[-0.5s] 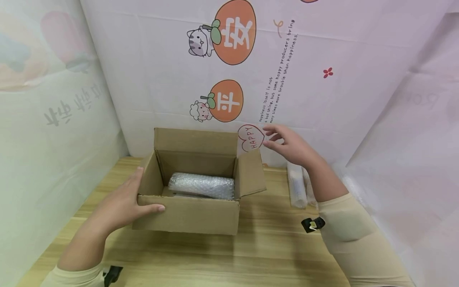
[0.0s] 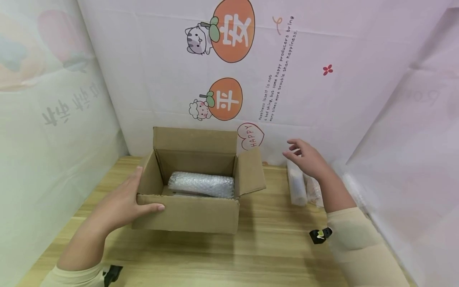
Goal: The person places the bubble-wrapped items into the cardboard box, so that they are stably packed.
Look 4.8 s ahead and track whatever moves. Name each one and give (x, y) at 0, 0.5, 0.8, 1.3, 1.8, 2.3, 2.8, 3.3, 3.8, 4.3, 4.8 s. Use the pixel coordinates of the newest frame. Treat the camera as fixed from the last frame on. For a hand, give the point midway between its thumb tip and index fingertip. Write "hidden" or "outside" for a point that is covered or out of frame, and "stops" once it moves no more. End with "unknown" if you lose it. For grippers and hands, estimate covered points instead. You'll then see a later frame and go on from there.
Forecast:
bubble-wrapped blue and white item: (297, 184) (297, 184) (296, 184) (296, 183) (296, 183) (295, 183) (293, 182) (293, 162) (287, 144) (258, 129) (225, 141)
right hand: (290, 146) (298, 168) (300, 177) (299, 183) (301, 185) (301, 184) (301, 182) (303, 166) (298, 148) (274, 136) (243, 144)

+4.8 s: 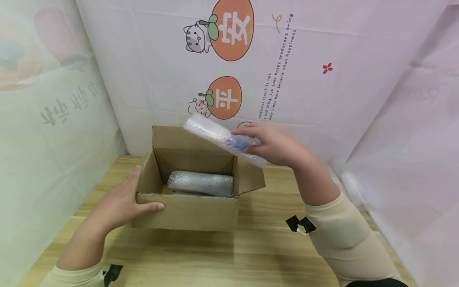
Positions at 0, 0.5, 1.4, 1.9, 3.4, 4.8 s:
bubble-wrapped blue and white item: (225, 140) (203, 160) (193, 185) (196, 191) stops
right hand: (243, 143) (220, 163) (207, 185) (211, 176) (303, 153) (319, 184)

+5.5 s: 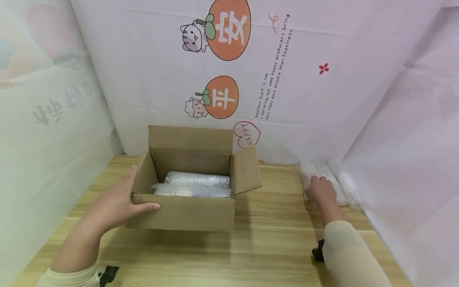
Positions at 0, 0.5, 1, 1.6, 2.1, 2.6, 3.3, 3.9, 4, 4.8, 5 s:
bubble-wrapped orange-tinted item: (312, 181) (310, 179) (303, 170) (290, 150) (271, 128) (232, 116) (196, 144) (193, 170) stops
right hand: (314, 184) (314, 184) (308, 172) (300, 153) (288, 135) (253, 127) (210, 145) (203, 167) (204, 169) (205, 171) (205, 164)

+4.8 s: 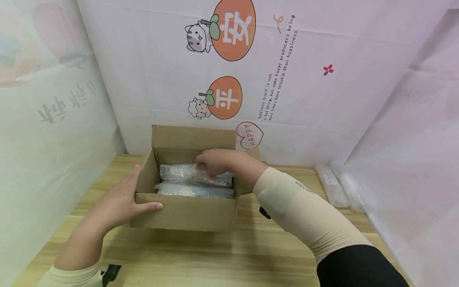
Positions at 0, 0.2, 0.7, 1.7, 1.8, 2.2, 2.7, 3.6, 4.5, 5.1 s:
bubble-wrapped item with white label: (333, 186) (333, 186) (333, 186) (333, 186) (333, 186) (333, 186) (334, 184) (335, 184) (329, 183) (310, 158)
right hand: (208, 171) (209, 164) (233, 134) (317, 152) (323, 157) (335, 178) (336, 192) (341, 193) (341, 186) (325, 163)

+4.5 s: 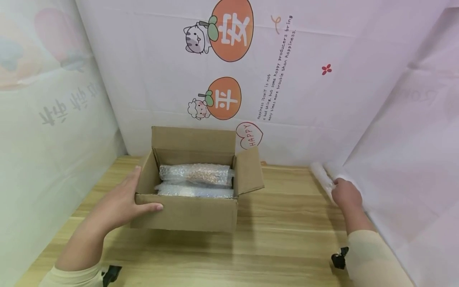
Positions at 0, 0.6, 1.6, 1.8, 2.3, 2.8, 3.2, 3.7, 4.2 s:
bubble-wrapped item with white label: (327, 183) (308, 158) (239, 142) (224, 152) (194, 175) (192, 188) stops
right hand: (340, 185) (324, 163) (263, 148) (250, 153) (220, 172) (210, 187) (209, 192) (208, 194) (220, 174)

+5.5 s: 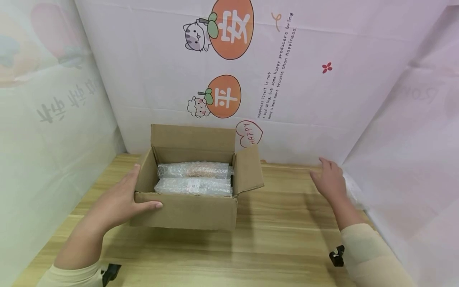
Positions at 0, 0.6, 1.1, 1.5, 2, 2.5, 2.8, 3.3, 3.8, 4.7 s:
bubble-wrapped white cylinder: (351, 190) (345, 183) (337, 182) (330, 180) (330, 180) (322, 178) (309, 171) (289, 151) (263, 130) (195, 152)
right hand: (320, 163) (351, 185) (347, 187) (339, 187) (339, 187) (333, 184) (321, 177) (306, 159) (283, 140) (223, 152)

